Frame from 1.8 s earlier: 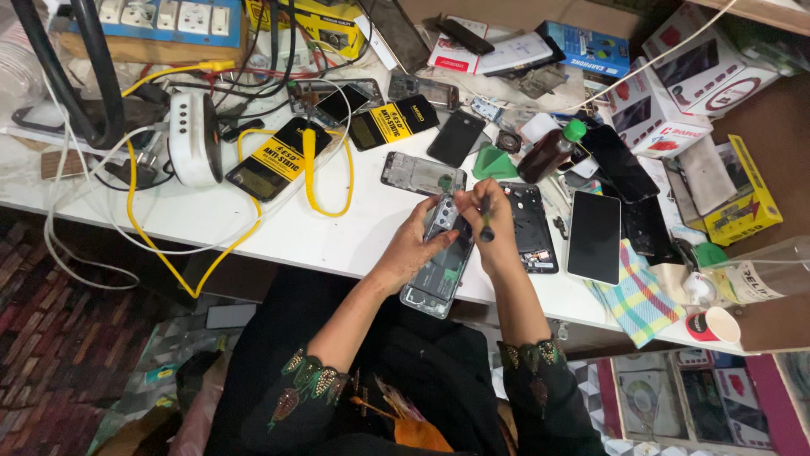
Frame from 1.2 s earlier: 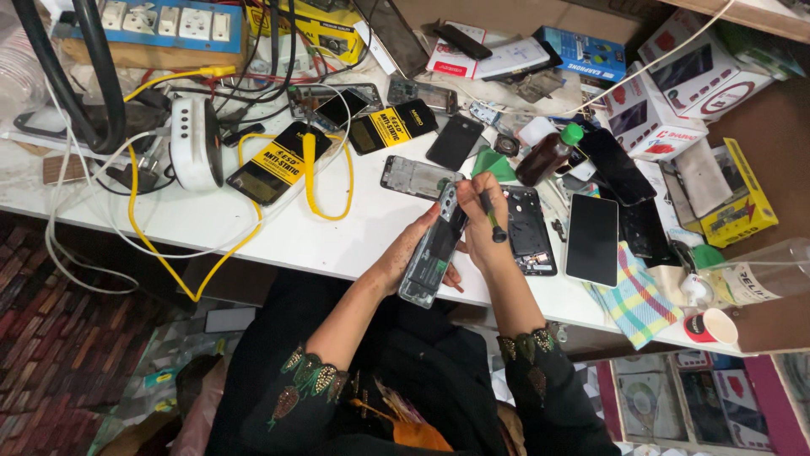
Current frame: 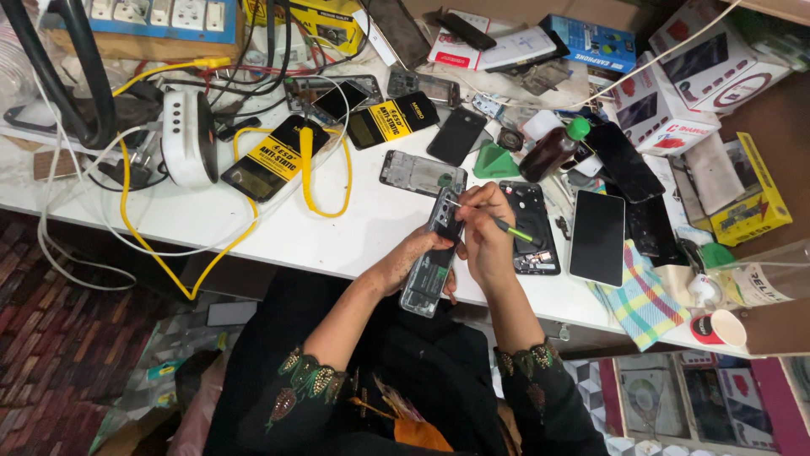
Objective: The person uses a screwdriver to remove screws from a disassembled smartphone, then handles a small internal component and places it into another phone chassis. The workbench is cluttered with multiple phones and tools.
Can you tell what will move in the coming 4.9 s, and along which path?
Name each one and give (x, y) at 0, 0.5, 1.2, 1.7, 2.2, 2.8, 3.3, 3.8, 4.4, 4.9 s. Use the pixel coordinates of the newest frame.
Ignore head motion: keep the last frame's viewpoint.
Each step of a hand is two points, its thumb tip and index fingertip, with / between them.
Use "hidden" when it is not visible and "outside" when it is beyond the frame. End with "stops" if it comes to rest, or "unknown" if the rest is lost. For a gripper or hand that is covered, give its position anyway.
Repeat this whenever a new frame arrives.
right hand: (467, 215)/(475, 207) (460, 214)/(474, 213) (460, 214)/(473, 213) (461, 223)/(473, 219) (462, 218)/(476, 215) (461, 224)/(472, 220) (460, 225)/(472, 222) (459, 222)/(473, 221) (465, 224)/(474, 217) (469, 200)/(466, 187)

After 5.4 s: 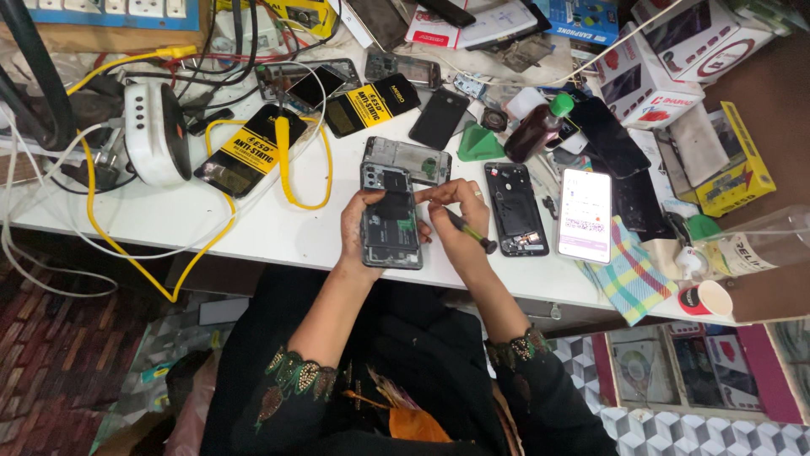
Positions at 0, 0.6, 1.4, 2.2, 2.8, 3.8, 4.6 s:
opened grey smartphone: (390, 217) (389, 216) (388, 214) (408, 226) (418, 214) (427, 230) (427, 233)
green and black screwdriver: (464, 227) (456, 229) (452, 225) (470, 212) (475, 208) (493, 184) (495, 195)
left hand: (374, 190)/(417, 191) (375, 190)/(412, 189) (377, 193)/(421, 189) (408, 206)/(444, 206) (414, 192)/(437, 197) (438, 222)/(448, 188) (440, 235)/(447, 186)
right hand: (435, 205)/(434, 198) (429, 202)/(434, 201) (427, 199)/(423, 199) (448, 186)/(449, 175) (450, 186)/(455, 180) (465, 178)/(465, 174) (465, 188)/(465, 185)

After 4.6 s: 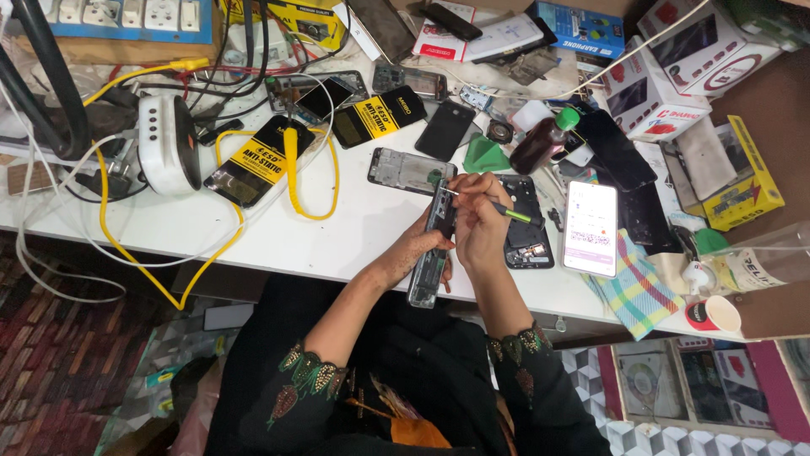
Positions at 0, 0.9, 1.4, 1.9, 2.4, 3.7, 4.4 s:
green and black screwdriver: (499, 206) (499, 205) (502, 205) (502, 206) (506, 205) (476, 207) (501, 203)
right hand: (469, 199)/(470, 196) (470, 192)/(478, 193) (471, 192)/(480, 193) (470, 192)/(478, 191) (477, 192)/(484, 191) (454, 183)/(460, 179) (477, 177)/(471, 178)

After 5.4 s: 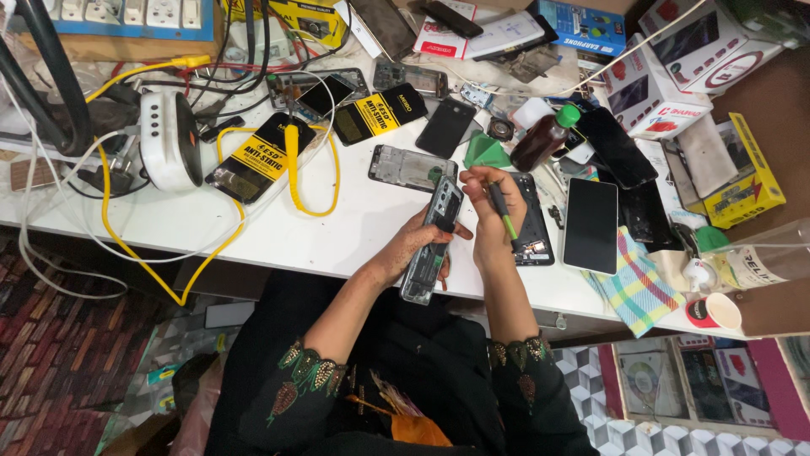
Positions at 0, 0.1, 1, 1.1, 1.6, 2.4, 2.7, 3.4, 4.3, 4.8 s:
opened grey smartphone: (432, 242) (431, 241) (429, 249) (428, 250) (424, 250) (422, 254) stops
green and black screwdriver: (501, 209) (501, 209) (512, 220) (503, 216) (482, 224) (448, 247) (441, 249) (443, 249) (442, 253) (437, 253)
left hand: (439, 231)/(457, 211) (447, 234)/(460, 219) (411, 194)/(461, 212) (411, 195)/(458, 208) (396, 186)/(448, 207) (401, 187)/(451, 195) stops
right hand: (470, 182)/(474, 173) (468, 182)/(474, 177) (490, 192)/(490, 180) (477, 191)/(486, 189) (450, 208)/(461, 206) (429, 231)/(435, 223) (422, 234)/(431, 227) (427, 231)/(436, 225) (424, 233)/(434, 226) (421, 235)/(431, 226)

